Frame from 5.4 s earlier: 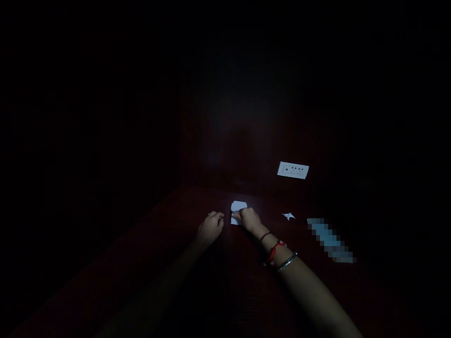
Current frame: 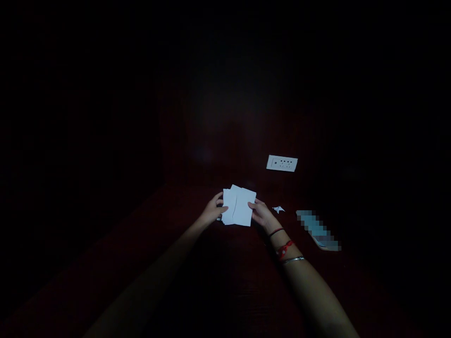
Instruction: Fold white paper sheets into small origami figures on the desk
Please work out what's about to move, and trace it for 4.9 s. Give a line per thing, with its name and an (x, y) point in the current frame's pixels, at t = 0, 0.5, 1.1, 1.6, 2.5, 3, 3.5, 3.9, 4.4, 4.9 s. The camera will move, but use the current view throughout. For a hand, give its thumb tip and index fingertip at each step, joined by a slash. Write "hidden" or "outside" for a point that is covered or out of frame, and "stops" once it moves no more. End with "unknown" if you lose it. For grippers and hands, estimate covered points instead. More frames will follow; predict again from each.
stack of white paper sheets: (239, 206) (230, 201) (232, 207) (228, 211) (222, 208) (226, 207) stops
single white paper sheet: hidden (255, 206) (255, 206) (255, 206) (251, 209) (252, 243) (256, 251) stops
left hand: (228, 207)/(226, 193) (228, 198)/(226, 190) (222, 202)/(221, 200) (221, 207)/(220, 206) (219, 203)/(218, 199) (241, 250)/(248, 242) stops
right hand: (248, 201)/(247, 198) (233, 199)/(237, 186) (234, 201)/(235, 198) (224, 200)/(224, 197) (246, 216)/(246, 213) (264, 252)/(256, 254) (260, 243)/(254, 225) (260, 241)/(253, 225) (258, 238)/(253, 223) (256, 238)/(251, 223)

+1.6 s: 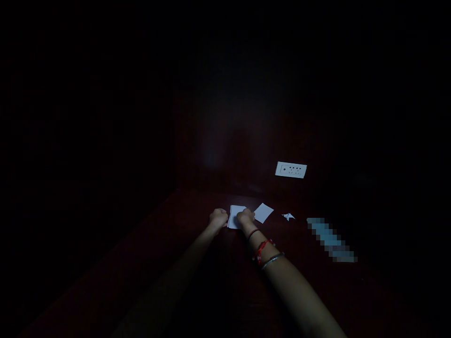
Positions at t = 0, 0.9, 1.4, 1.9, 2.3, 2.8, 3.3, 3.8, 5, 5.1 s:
single white paper sheet: (263, 212) (259, 215) (260, 249) (264, 258) (265, 257) (267, 259) (267, 257) (267, 256) (268, 262) (268, 262)
left hand: (230, 212)/(229, 212) (228, 209)/(227, 205) (249, 256)/(256, 248) (249, 257)/(256, 248) (249, 256)/(255, 246) (249, 257)/(256, 248) (249, 256)/(256, 247) (250, 256)/(256, 247) (248, 255)/(253, 244) (248, 255)/(253, 244)
right hand: (233, 206)/(233, 203) (254, 222)/(254, 219) (271, 259)/(264, 260) (268, 250)/(262, 231) (268, 247)/(261, 231) (266, 245)/(261, 229) (264, 244)/(259, 229) (268, 240)/(264, 227) (268, 254)/(255, 252) (268, 254)/(255, 252)

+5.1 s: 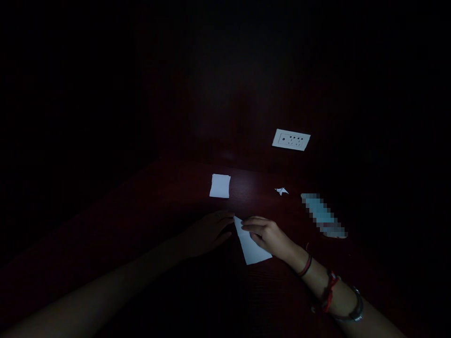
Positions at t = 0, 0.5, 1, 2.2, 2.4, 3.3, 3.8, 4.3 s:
left hand: (230, 234)/(237, 222) (230, 232)/(235, 222) (227, 231)/(238, 222) (227, 232)/(237, 224) (227, 231)/(237, 224) (223, 230)/(237, 224) stops
right hand: (253, 233)/(238, 231) (252, 234)/(242, 234) (250, 234)/(240, 236) (253, 235)/(239, 236) (257, 236)/(239, 235) (246, 239)/(239, 227) (247, 240)/(244, 228) (262, 240)/(262, 241)

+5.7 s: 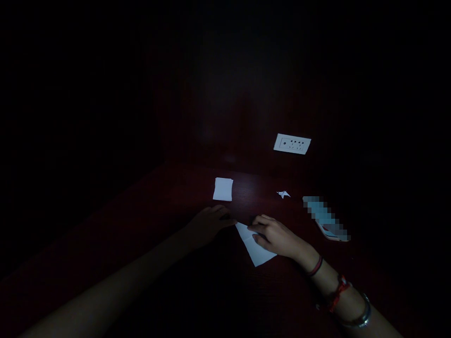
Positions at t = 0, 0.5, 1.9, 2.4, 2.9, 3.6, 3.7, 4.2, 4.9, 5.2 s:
single white paper sheet: (255, 245) (255, 245) (251, 247) (246, 251) (248, 249) (250, 236) (250, 236) (250, 236) (249, 236) (247, 239)
left hand: (221, 226)/(238, 223) (213, 225)/(229, 219) (233, 236)/(243, 231) (238, 244)/(251, 233) (238, 256)/(247, 237) (237, 251)/(247, 244) (237, 252)/(247, 242) (238, 253)/(246, 237) (236, 247)/(246, 237) (237, 247)/(247, 236)
right hand: (256, 237)/(248, 231) (256, 238)/(248, 232) (269, 250)/(263, 247) (260, 237)/(255, 223) (260, 234)/(255, 221) (259, 235)/(258, 217) (259, 236)/(258, 218) (261, 236)/(259, 220) (260, 230)/(256, 225) (262, 238)/(250, 236)

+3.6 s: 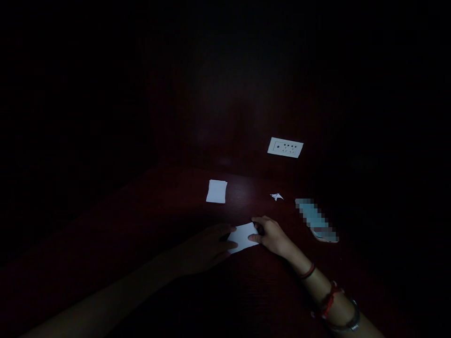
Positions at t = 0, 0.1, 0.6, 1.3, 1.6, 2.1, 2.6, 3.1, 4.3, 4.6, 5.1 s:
left hand: (228, 254)/(238, 247) (227, 255)/(238, 244) (228, 256)/(238, 239) (228, 250)/(237, 239) (228, 249)/(238, 239) stops
right hand: (250, 238)/(250, 219) (251, 238)/(250, 221) (252, 238)/(251, 222) (251, 233)/(247, 227) (253, 241)/(241, 238) (257, 247)/(241, 240) stops

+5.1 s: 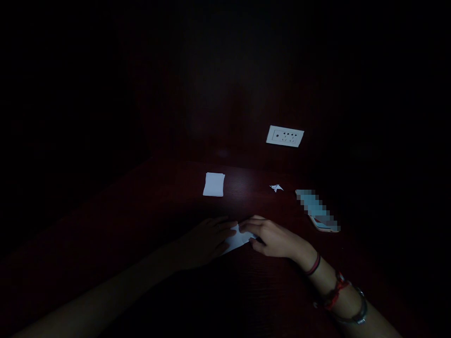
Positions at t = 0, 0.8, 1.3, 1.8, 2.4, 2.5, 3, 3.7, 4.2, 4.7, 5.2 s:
single white paper sheet: (237, 238) (238, 237) (237, 239) (232, 243) (228, 249) (226, 243) (229, 241) (229, 243) (226, 239) (226, 243) (222, 242)
left hand: (228, 245)/(239, 233) (228, 245)/(238, 234) (226, 250)/(235, 235) (229, 230)/(233, 230) (229, 232)/(233, 238) (225, 225)/(228, 233) (225, 224)/(227, 231) (227, 229)/(233, 228) (222, 224)/(227, 226) (224, 227)/(231, 228) (227, 232)/(233, 223)
right hand: (254, 241)/(240, 234) (272, 239)/(268, 245) (255, 229)/(250, 227) (249, 231)/(244, 230) (248, 236)/(248, 241) (258, 232)/(258, 237) (250, 230)/(245, 226) (247, 236)/(243, 226) (254, 223)/(249, 219) (251, 227)/(244, 225) (247, 229)/(243, 226)

